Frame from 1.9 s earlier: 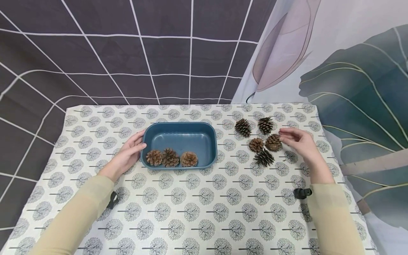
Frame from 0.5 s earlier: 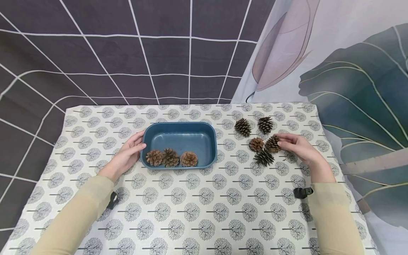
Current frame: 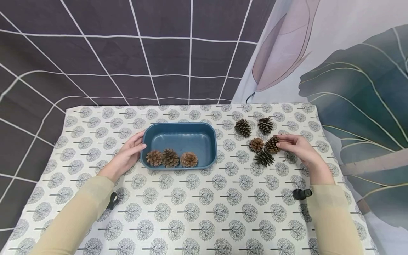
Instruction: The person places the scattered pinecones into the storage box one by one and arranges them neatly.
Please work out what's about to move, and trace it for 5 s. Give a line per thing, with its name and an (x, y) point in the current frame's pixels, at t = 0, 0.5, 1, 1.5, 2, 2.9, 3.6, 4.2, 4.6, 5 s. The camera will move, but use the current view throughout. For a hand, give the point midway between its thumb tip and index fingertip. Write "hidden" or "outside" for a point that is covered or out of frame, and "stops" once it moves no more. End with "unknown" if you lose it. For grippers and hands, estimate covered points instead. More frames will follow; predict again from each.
brown pinecone: (272, 145) (274, 142) (269, 138) (258, 138) (241, 141) (215, 148) (207, 152) (206, 155) (204, 156) (203, 157)
right hand: (281, 141) (282, 137) (276, 134) (265, 133) (248, 138) (221, 146) (211, 150) (208, 153) (206, 155) (205, 155)

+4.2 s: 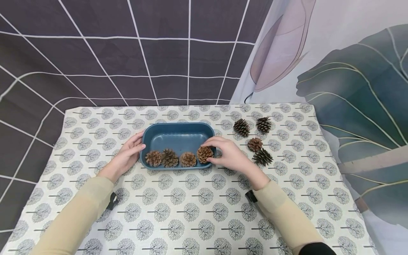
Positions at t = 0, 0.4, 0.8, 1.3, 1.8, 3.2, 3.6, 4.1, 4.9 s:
right hand: (207, 152) (205, 155) (204, 155) (204, 156) (204, 156) (215, 147) (233, 135) (254, 126) (270, 121)

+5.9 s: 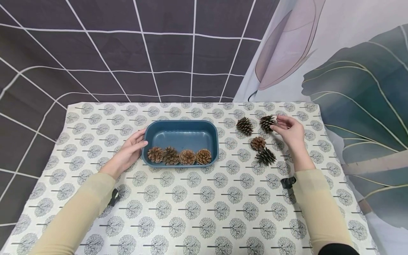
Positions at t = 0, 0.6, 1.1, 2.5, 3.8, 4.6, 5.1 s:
dark brown pinecone: (268, 124) (267, 124) (268, 123) (262, 115) (219, 124) (188, 133) (177, 135)
right hand: (278, 121) (275, 123) (273, 124) (269, 116) (225, 124) (194, 134) (181, 135)

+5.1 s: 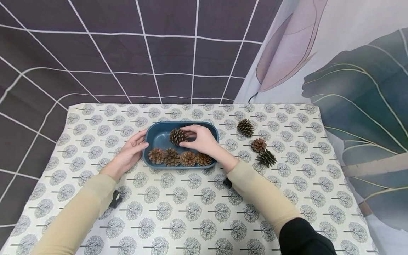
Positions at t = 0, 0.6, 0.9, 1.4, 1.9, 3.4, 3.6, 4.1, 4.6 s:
dark brown pinecone: (178, 137) (171, 139) (167, 139) (165, 140) (162, 141) stops
right hand: (182, 137) (174, 137) (171, 137) (166, 138) (163, 139) (179, 138) (187, 136) (211, 133) (232, 130)

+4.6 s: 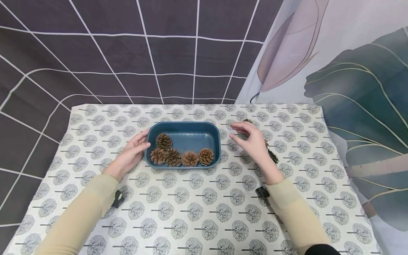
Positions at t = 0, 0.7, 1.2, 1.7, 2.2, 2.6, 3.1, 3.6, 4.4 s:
dark brown pinecone: (246, 125) (246, 127) (247, 127) (247, 127) (247, 127) (247, 126) (247, 126) (242, 125) (225, 128)
right hand: (233, 130) (250, 126) (255, 127) (254, 128) (254, 128) (254, 126) (254, 125) (248, 124) (230, 126)

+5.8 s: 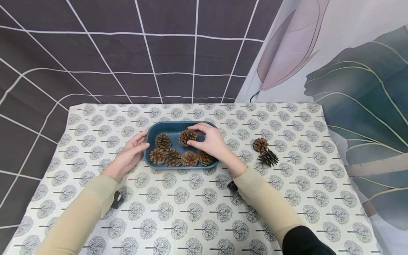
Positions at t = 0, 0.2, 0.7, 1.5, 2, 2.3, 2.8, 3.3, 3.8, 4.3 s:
dark brown pinecone: (188, 137) (185, 139) (182, 141) (178, 142) stops
right hand: (190, 135) (186, 136) (182, 139) (176, 141) (179, 139) (185, 135) (200, 133) (219, 134) (242, 134) (257, 135)

